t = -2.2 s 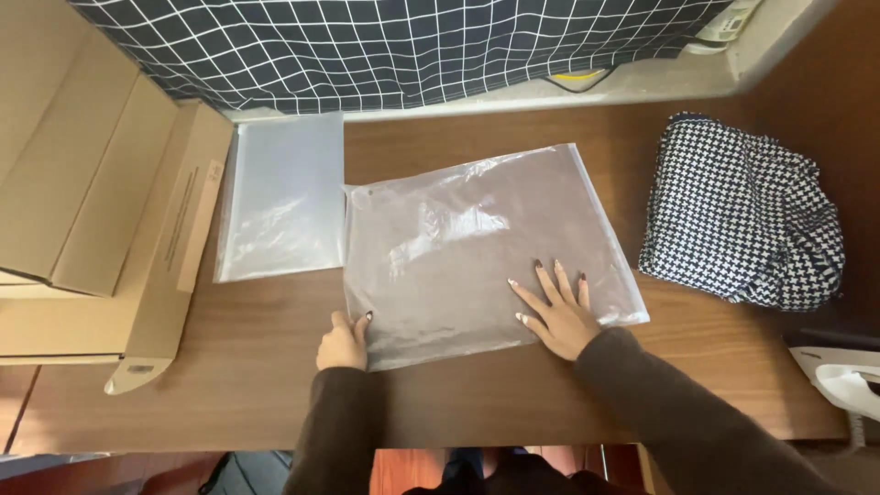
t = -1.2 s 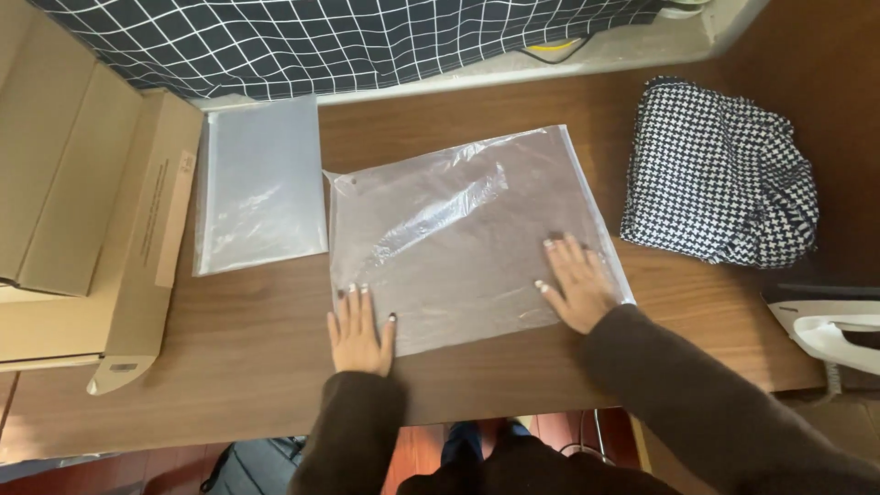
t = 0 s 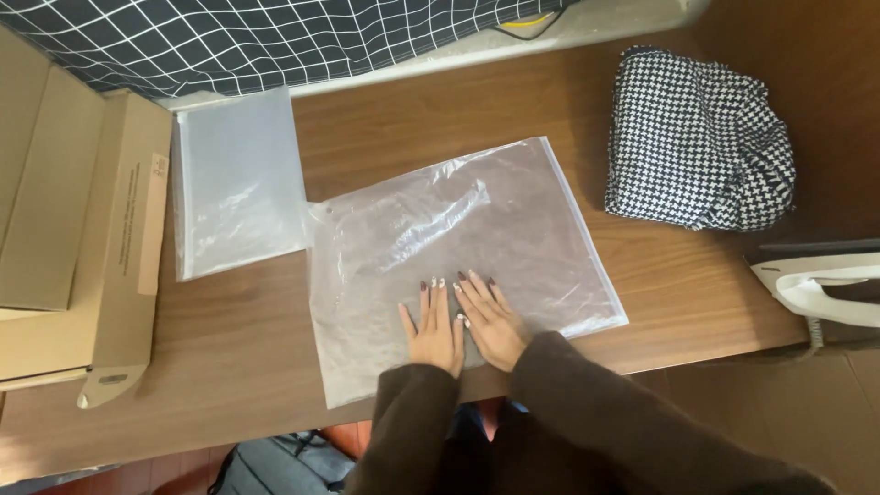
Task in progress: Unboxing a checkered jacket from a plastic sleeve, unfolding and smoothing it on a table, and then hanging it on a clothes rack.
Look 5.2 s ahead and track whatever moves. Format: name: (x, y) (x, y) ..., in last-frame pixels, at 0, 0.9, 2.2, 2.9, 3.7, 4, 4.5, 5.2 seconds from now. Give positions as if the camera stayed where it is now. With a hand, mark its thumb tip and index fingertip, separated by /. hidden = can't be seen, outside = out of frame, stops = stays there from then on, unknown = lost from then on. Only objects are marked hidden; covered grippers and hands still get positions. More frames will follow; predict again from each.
large clear plastic zip sleeve: (455, 267) (455, 264) (458, 270) (471, 298) (460, 295) (458, 301) (458, 298) (456, 294)
left hand: (459, 320)/(443, 286) (370, 342)/(346, 314) (363, 270)/(332, 245) (373, 295)/(345, 271) (390, 251)/(374, 221) (368, 256)/(332, 227) (369, 254)/(329, 224) (410, 265)/(388, 232)
right hand: (467, 322)/(455, 289) (568, 278)/(576, 241) (522, 214)/(543, 177) (541, 220)/(550, 191) (521, 207)/(529, 172) (527, 209)/(551, 172) (531, 207)/(543, 170) (537, 231)/(546, 194)

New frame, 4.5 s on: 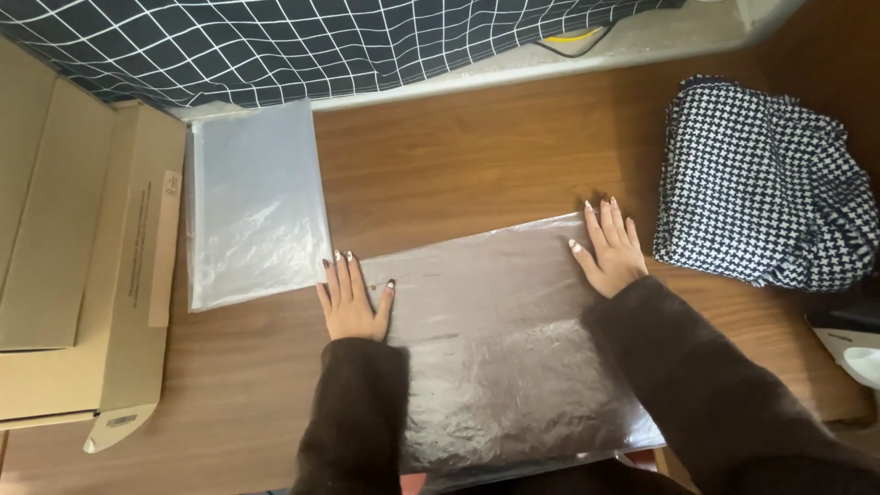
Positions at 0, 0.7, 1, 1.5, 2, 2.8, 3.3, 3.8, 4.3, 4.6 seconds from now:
large clear plastic zip sleeve: (490, 344) (488, 341) (489, 330) (484, 329) (486, 327) (498, 326) (521, 319) stops
left hand: (395, 291)/(353, 258) (440, 308)/(417, 270) (441, 293)/(420, 257) (401, 322)/(366, 287) (396, 323)/(365, 283) (421, 405)/(388, 366) (342, 352)/(338, 333) (208, 287)/(199, 281) (219, 250)/(213, 263) (231, 257)/(235, 260)
right hand: (572, 248)/(588, 207) (579, 276)/(591, 236) (580, 266)/(593, 224) (597, 288)/(611, 250) (608, 295)/(616, 254) (624, 378)/(639, 331) (614, 290)/(612, 267) (355, 216)/(354, 206) (307, 198)/(316, 199) (311, 207)/(324, 202)

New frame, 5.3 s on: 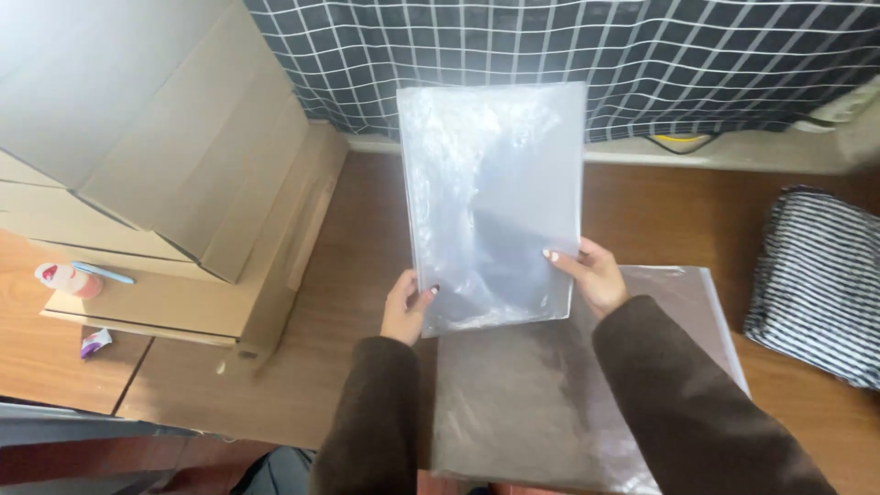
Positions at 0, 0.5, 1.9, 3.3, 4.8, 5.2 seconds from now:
large clear plastic zip sleeve: (577, 378) (577, 378) (577, 378) (597, 379) (517, 361) (525, 268)
stack of folded translucent plastic sleeves: (492, 206) (565, 306) (529, 362) (518, 366) (519, 363) (528, 271)
left hand: (434, 289)/(432, 278) (501, 363)/(476, 333) (473, 393)/(464, 390) (452, 394)/(444, 393) (464, 340)/(450, 329) (443, 300)/(440, 282)
right hand: (546, 256)/(552, 238) (616, 358)/(623, 334) (570, 393)/(571, 395) (721, 395)/(721, 408) (572, 344)/(569, 338) (603, 295)/(606, 279)

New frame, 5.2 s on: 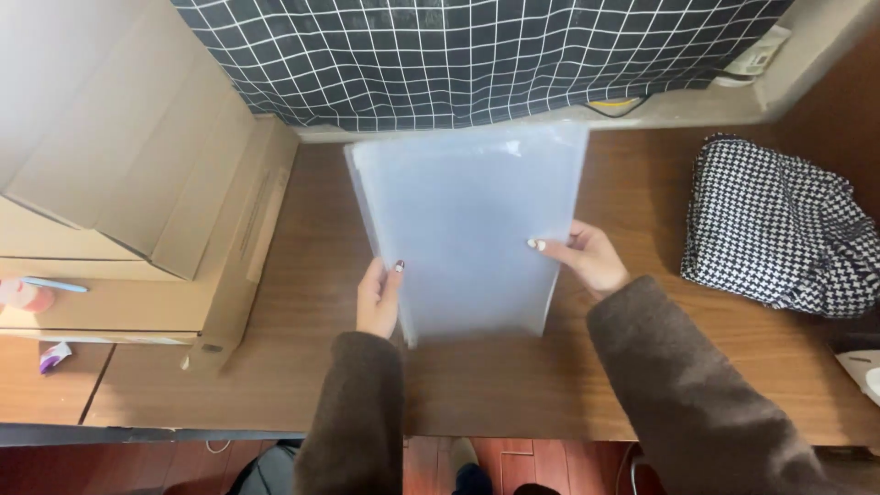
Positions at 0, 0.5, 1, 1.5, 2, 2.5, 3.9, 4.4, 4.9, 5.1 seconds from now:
large clear plastic zip sleeve: (467, 231) (471, 237) (472, 243) (470, 243) (473, 244) (470, 220) (336, 196) stops
stack of folded translucent plastic sleeves: (467, 231) (471, 237) (472, 243) (470, 243) (473, 244) (470, 220) (336, 196) stops
left hand: (395, 271)/(392, 255) (437, 274)/(408, 253) (432, 265)/(417, 257) (419, 266)/(377, 237) (431, 274)/(390, 243) (419, 286)/(406, 282) (286, 249)/(288, 256) (301, 256)/(319, 281) (492, 234)/(495, 248) (585, 252)/(579, 254)
right hand: (534, 243)/(536, 230) (511, 265)/(518, 258) (497, 275)/(510, 260) (501, 284)/(512, 267) (501, 297)/(508, 269) (492, 280)/(506, 273) (381, 230)/(390, 215) (377, 220)/(392, 210) (598, 214)/(587, 225) (727, 239)/(704, 240)

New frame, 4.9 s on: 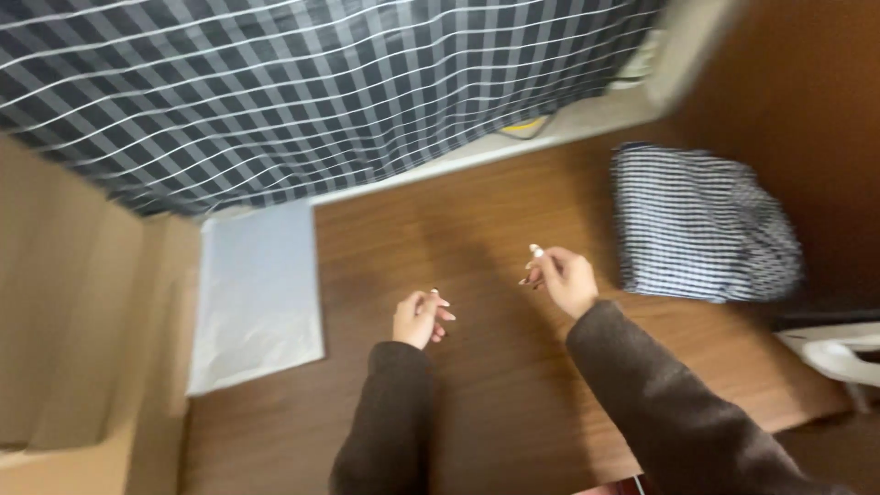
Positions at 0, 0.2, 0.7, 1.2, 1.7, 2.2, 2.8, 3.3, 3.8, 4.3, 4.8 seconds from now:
black and white houndstooth jacket: (701, 227) (701, 227) (661, 233) (608, 246) (542, 264) (548, 261) (501, 291) (496, 303) (492, 299) (510, 299) (515, 309)
left hand: (437, 293)/(444, 306) (534, 286)/(529, 287) (656, 278)/(618, 263) (569, 274)/(552, 267) (539, 287)/(502, 260) (592, 343)/(524, 271) (439, 367)/(432, 345) (422, 411)/(403, 402) (408, 377)/(370, 362) (377, 268)/(347, 269) (423, 333)/(424, 331)
right hand: (537, 255)/(529, 266) (662, 253)/(642, 257) (772, 267)/(775, 253) (706, 269)/(749, 245) (630, 267)/(647, 263) (554, 248)/(561, 248) (450, 386)/(430, 347) (458, 357)/(428, 345) (522, 278)/(514, 254) (559, 390)/(552, 321) (483, 389)/(488, 311)

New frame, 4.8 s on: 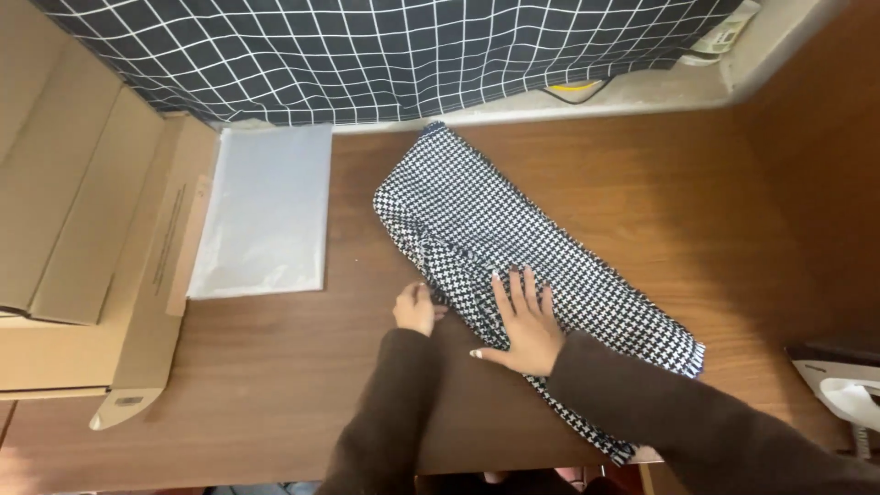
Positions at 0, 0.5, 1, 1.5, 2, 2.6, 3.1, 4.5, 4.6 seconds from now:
black and white houndstooth jacket: (523, 282) (521, 284) (513, 273) (506, 281) (503, 279) (486, 269) (490, 273) (482, 273) (482, 273)
left hand: (425, 286)/(426, 285) (485, 300)/(464, 300) (417, 270)/(396, 266) (390, 266)/(364, 258) (485, 309)/(482, 278) (468, 295)/(460, 265) (506, 296)/(487, 303) (580, 244)/(568, 213) (583, 240)/(566, 212)
right hand: (474, 353)/(495, 277) (514, 284)/(507, 248) (594, 212)/(603, 191) (616, 248)/(644, 227) (542, 342)/(546, 299) (523, 330)/(525, 288) (527, 418)/(515, 369) (775, 428)/(790, 432) (783, 440)/(807, 439)

